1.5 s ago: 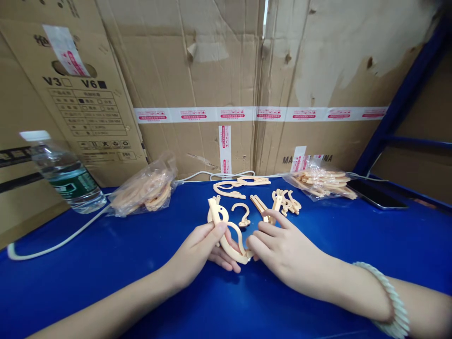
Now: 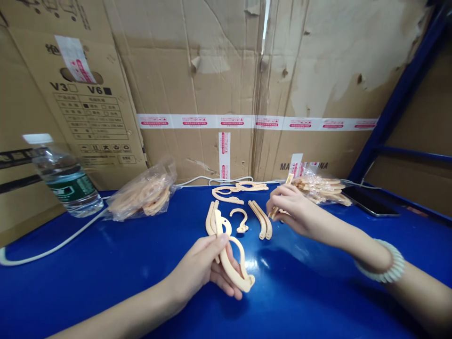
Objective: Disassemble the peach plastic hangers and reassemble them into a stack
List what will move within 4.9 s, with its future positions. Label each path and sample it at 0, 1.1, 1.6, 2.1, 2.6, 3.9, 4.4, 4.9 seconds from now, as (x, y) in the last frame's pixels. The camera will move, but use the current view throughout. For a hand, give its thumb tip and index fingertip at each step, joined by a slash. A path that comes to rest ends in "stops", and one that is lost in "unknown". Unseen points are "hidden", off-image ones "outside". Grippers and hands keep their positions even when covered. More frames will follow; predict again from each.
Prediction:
peach folding plastic hanger: (227, 259) (225, 252) (225, 247) (225, 248) (224, 241) (231, 239) (232, 250) (234, 254)
curved peach hanger arm: (281, 196) (259, 217) (258, 213) stops
peach hanger end piece with clip: hidden hidden hidden hidden hidden (268, 251) (275, 272) (277, 277)
left hand: (239, 234)/(232, 261) (236, 231)/(232, 258) (231, 228)/(232, 240) (234, 231)/(232, 240) (232, 234)/(232, 223) (227, 241)/(236, 230) (234, 250)/(235, 244) (233, 252)/(226, 262)
right hand: (273, 213)/(272, 219) (267, 241)/(260, 236) (265, 220)/(249, 208) (250, 265)/(232, 258) (251, 254)/(243, 254) (250, 235)/(242, 243) (248, 246)/(243, 268) (245, 255)/(261, 278)

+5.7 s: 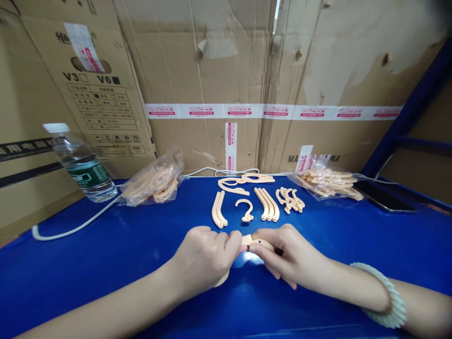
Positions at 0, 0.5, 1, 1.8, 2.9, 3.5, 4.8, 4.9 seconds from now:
peach folding plastic hanger: (240, 245) (218, 256) (212, 246) (215, 241) (233, 217) (219, 243) (212, 209) (212, 209)
peach hanger end piece with clip: (267, 248) (263, 221) (290, 177) (285, 192) (282, 195) (282, 195) hidden hidden
peach hanger hook: hidden hidden hidden hidden (254, 249) (252, 254) (245, 208) (244, 208)
left hand: (243, 243)/(228, 254) (233, 226)/(229, 241) (233, 213)/(230, 224) (221, 205)/(224, 211) (243, 249)/(257, 241) (248, 255)/(237, 261) (216, 229)/(220, 227) (220, 231)/(222, 225)
right hand: (249, 246)/(266, 265) (261, 220)/(268, 237) (288, 180)/(282, 182) (292, 194)/(276, 198) (252, 257)/(261, 251) (249, 268)/(257, 255) (256, 220)/(250, 217) (254, 220)/(247, 217)

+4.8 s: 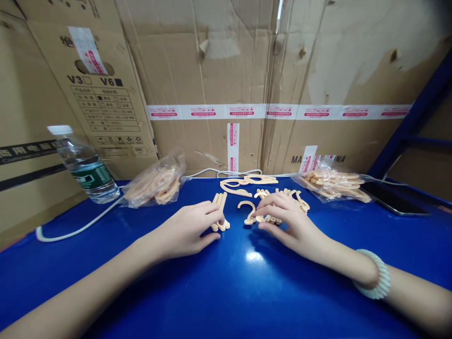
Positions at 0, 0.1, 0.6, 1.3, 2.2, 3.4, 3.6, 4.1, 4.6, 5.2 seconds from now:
peach folding plastic hanger: (214, 211) (214, 211) (214, 201) (209, 205) stops
peach folding plastic hanger: (234, 186) (234, 186) (234, 186) (234, 186) (234, 186) (246, 171) (256, 191) (249, 229) (223, 212) (243, 227)
left hand: (218, 232)/(222, 229) (222, 234)/(224, 228) (235, 240)/(235, 219) (238, 251)/(234, 214) (252, 287)/(262, 263) (244, 260)/(255, 250) (226, 221)/(229, 200) (239, 230)/(239, 225) (213, 199)/(214, 207) (240, 224)/(240, 233)
right hand: (259, 223)/(253, 220) (257, 223)/(249, 220) (255, 217)/(249, 209) (307, 222)/(281, 199) (268, 189)/(261, 180) (249, 173)/(243, 167) (271, 194)/(254, 178) (261, 232)/(252, 204) (260, 221)/(261, 224) (266, 217)/(276, 213)

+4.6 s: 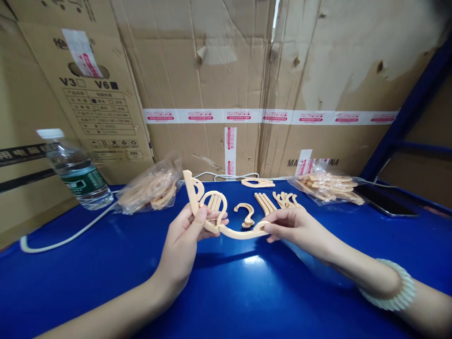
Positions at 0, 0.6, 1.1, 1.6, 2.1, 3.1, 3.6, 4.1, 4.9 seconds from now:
peach folding plastic hanger: (222, 218) (244, 234) (232, 272) (225, 300) (226, 308) (209, 274) (221, 265) (224, 263) (230, 240)
peach hanger end piece with clip: hidden (285, 202) (286, 227) (288, 250) (301, 281) (293, 178) (300, 190) (292, 203) hidden
left hand: (212, 205)/(213, 212) (240, 231)/(240, 239) (254, 250)/(251, 252) (249, 253)/(245, 278) (249, 257)/(238, 284) (237, 228)/(246, 242) (236, 230)/(242, 229) (230, 223)/(243, 221) (242, 226)/(246, 242)
right hand: (259, 226)/(260, 229) (266, 223)/(276, 218) (259, 246)/(269, 244) (263, 253)/(250, 261) (271, 272)/(251, 269) (295, 185)/(290, 173) (297, 197)/(293, 191) (246, 298)/(236, 299) (258, 251)/(253, 255)

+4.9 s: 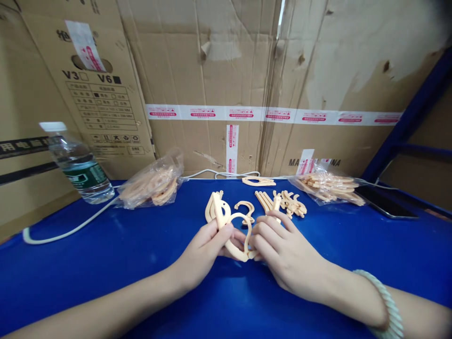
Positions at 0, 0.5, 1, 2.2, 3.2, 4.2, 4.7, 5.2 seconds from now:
peach folding plastic hanger: (230, 235) (227, 234) (225, 232) (227, 239) (231, 228) (234, 227) (235, 227) (240, 238)
curved peach hanger arm: (274, 212) (286, 217) (291, 215) (258, 202) (262, 207) stops
left hand: (242, 223)/(246, 239) (235, 218)/(234, 239) (232, 217)/(235, 238) (237, 221)/(237, 248) (239, 228)/(245, 228) (239, 230)/(241, 236) (237, 230)/(241, 237) (234, 240)/(247, 226)
right hand: (258, 247)/(253, 252) (265, 242)/(264, 258) (266, 240)/(262, 255) (263, 222)/(255, 222) (262, 243)/(249, 239) (264, 260)/(249, 225) (268, 224)/(263, 216) (255, 236)/(261, 248)

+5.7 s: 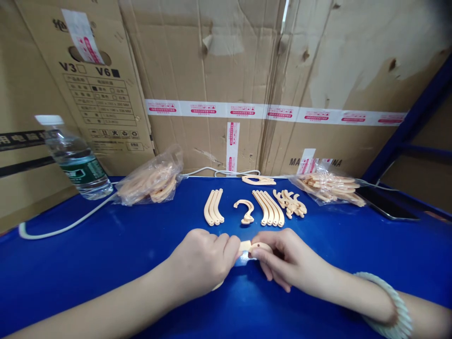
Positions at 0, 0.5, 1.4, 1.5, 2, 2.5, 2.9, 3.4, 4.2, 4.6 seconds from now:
peach folding plastic hanger: (240, 249) (218, 274) (208, 246) (208, 243) (223, 238) (226, 226) (225, 243) (220, 242) (205, 207) (204, 210)
peach hanger end piece with clip: (264, 250) (266, 239) (297, 199) (292, 200) (292, 200) (292, 200) (292, 200) (292, 200) hidden hidden
peach hanger hook: hidden hidden hidden hidden (243, 225) (257, 254) (255, 259) (255, 259) (247, 212) (246, 211)
left hand: (234, 248)/(226, 258) (239, 240)/(230, 254) (220, 206)/(218, 219) (214, 206)/(217, 216) (222, 210)/(222, 215) (245, 255)/(258, 245) (246, 256)/(245, 264) (242, 255)/(243, 269) (201, 210)/(207, 217) (200, 218)/(208, 221)
right hand: (248, 251)/(258, 265) (262, 241)/(261, 253) (309, 198)/(292, 203) (305, 200)/(284, 201) (251, 266)/(244, 256) (254, 266)/(257, 254) (253, 271)/(254, 253) (251, 275)/(254, 259) (258, 227)/(256, 221) (255, 222)/(250, 216)

